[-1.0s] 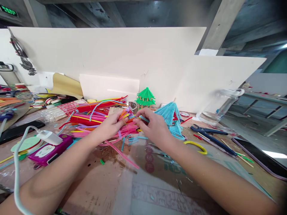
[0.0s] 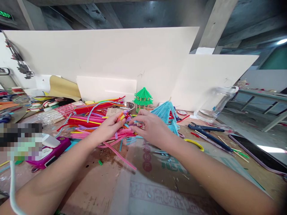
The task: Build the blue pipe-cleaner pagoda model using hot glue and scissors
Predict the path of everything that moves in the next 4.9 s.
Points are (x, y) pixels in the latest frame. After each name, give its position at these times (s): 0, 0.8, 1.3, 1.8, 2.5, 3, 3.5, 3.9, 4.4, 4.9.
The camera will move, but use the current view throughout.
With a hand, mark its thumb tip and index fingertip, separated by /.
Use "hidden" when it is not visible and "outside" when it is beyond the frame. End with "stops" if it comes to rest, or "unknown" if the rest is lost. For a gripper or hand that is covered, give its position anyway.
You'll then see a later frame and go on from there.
bunch of light blue pipe cleaners: (137, 124) (140, 123) (141, 123) (152, 112) (193, 103) (199, 143) (167, 149) (167, 150) (167, 151) (153, 118)
bundle of multicolored pipe cleaners: (109, 124) (107, 124) (108, 126) (107, 126) (104, 129) (101, 129) (101, 126) (99, 118) (103, 126) (109, 121)
left hand: (128, 119)/(128, 121) (121, 113)/(123, 118) (127, 117)/(124, 122) (127, 118)/(124, 123) (123, 131)/(126, 128) (100, 124)/(106, 125) (108, 124)/(110, 112) (99, 114)/(97, 111) (104, 122)/(109, 111) (126, 108)/(123, 105)

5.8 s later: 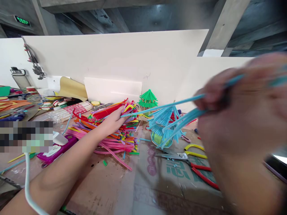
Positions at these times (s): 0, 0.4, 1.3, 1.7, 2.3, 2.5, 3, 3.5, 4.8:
bunch of light blue pipe cleaners: (177, 145) (194, 170) (152, 143) (189, 126) (173, 155) (171, 160) (169, 159) (167, 156) (185, 132)
left hand: (131, 114)/(131, 112) (128, 108)/(129, 110) (130, 111)/(133, 112) (133, 116)/(133, 114) (132, 116)/(134, 111) (132, 116)/(134, 111) (132, 116)/(134, 112) (132, 117)/(135, 112) (133, 119)/(135, 117)

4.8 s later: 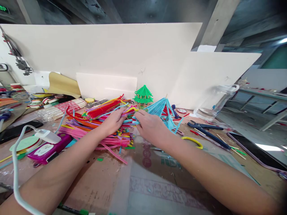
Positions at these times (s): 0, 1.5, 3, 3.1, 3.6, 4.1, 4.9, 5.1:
bunch of light blue pipe cleaners: (178, 125) (132, 112) (128, 114) stops
single light blue pipe cleaner: hidden hidden (213, 133) (213, 134) (214, 147) (196, 151) (192, 123) (192, 124)
left hand: (129, 115)/(131, 113) (129, 109)/(125, 109) (196, 99)/(188, 108) (195, 98)/(187, 107) (181, 91)/(172, 96) (183, 105)/(172, 110) (155, 97)/(149, 100) (156, 97)/(150, 100)
right hand: (138, 121)/(135, 119) outside (196, 126)/(192, 134) (197, 126)/(193, 133) (200, 122)/(198, 131) (180, 130)/(178, 138) (198, 126)/(195, 128) (196, 125)/(195, 128)

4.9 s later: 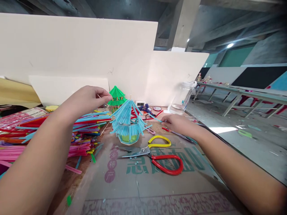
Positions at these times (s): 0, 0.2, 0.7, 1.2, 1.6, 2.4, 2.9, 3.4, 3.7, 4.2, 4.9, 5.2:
single light blue pipe cleaner: (159, 121) (159, 122) (154, 152) (151, 151) (158, 155) (150, 196) (159, 162) (156, 154) (93, 137) hidden hidden hidden
dark blue hot glue gun: (147, 109) (147, 109) (147, 109) (147, 109) (147, 109) (147, 109) (147, 109) (147, 109) (147, 109) (147, 109) (166, 91) (165, 97)
left hand: (112, 100)/(109, 103) (113, 99)/(110, 102) (142, 110)/(139, 118) (144, 108)/(140, 110) (144, 105)/(137, 113) (134, 100)/(129, 108) (140, 100)/(140, 102) (146, 104)/(148, 107) (120, 86)/(121, 93) (133, 105)/(128, 102) (130, 103)/(131, 103) (129, 104)/(132, 104)
right hand: (164, 123)/(163, 125) (162, 123)/(162, 125) (139, 129)/(142, 133) (140, 130)/(140, 139) (143, 129)/(141, 138) (137, 185)/(140, 172) (142, 141)/(146, 143) (144, 128)/(148, 131) (151, 119)/(151, 122) (146, 113)/(147, 107) (159, 97)/(157, 98) (158, 106)/(159, 107)

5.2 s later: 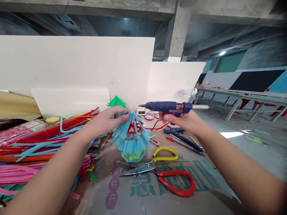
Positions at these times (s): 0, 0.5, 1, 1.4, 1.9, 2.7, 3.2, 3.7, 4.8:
dark blue hot glue gun: (168, 108) (163, 118) (163, 117) (162, 118) (162, 117) (161, 118) (160, 120) (160, 120) (159, 123)
right hand: (161, 117)/(162, 117) (154, 127)/(156, 125) (154, 125)/(156, 123) (153, 126)/(156, 124) (154, 125)/(155, 124) (153, 127)/(153, 125) (151, 129)/(152, 126) (153, 130)/(152, 126) (151, 134)/(154, 126)

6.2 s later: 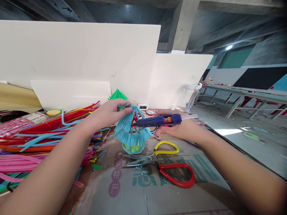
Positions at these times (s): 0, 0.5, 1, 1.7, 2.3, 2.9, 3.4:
dark blue hot glue gun: (161, 121) (160, 123) (161, 124) (158, 127) (159, 126) (160, 126) (160, 123)
right hand: (153, 133)/(153, 122) (153, 136)/(152, 125) (154, 139)/(153, 127) (151, 139)/(150, 128) (152, 139)/(150, 126) (153, 139)/(151, 127) (151, 136)/(151, 122)

